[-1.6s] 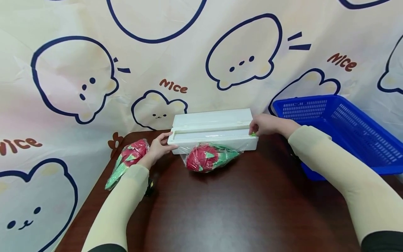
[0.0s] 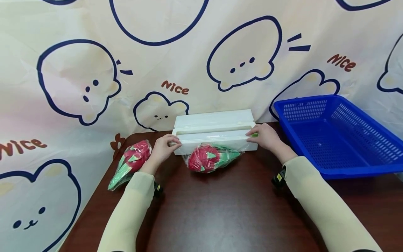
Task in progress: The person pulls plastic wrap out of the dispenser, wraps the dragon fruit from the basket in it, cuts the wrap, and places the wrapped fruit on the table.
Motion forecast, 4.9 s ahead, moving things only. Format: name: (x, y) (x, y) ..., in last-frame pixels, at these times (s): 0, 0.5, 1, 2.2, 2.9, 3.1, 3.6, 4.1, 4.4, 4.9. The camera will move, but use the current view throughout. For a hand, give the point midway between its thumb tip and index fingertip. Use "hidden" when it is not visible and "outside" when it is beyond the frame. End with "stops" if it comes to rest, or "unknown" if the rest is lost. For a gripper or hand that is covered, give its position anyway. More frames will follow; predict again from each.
clear plastic wrap sheet: (213, 148) (213, 148) (212, 151) (212, 152) (212, 155) stops
left hand: (177, 144) (178, 144) (185, 152) (182, 152) (189, 162) (189, 160) (199, 149) stops
right hand: (243, 138) (242, 139) (232, 145) (232, 152) (234, 161) (233, 160) (223, 155) (219, 156) (218, 154) (208, 150)

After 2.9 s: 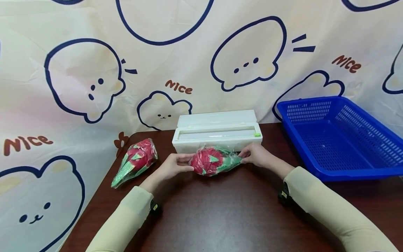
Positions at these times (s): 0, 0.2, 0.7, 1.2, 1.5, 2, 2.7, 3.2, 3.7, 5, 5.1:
clear plastic wrap sheet: (215, 155) (215, 155) (215, 156) (214, 156) (214, 156) (213, 157) (214, 157) (213, 157) (213, 159) (214, 164) (214, 164)
left hand: (191, 161) (191, 159) (201, 149) (203, 149) (203, 148) (202, 148) (206, 147) (202, 150) (203, 150) (198, 162) (199, 162)
right hand: (236, 161) (235, 160) (226, 155) (221, 156) (221, 154) (210, 149) (212, 150) (217, 152) (218, 154) (224, 165) (224, 165)

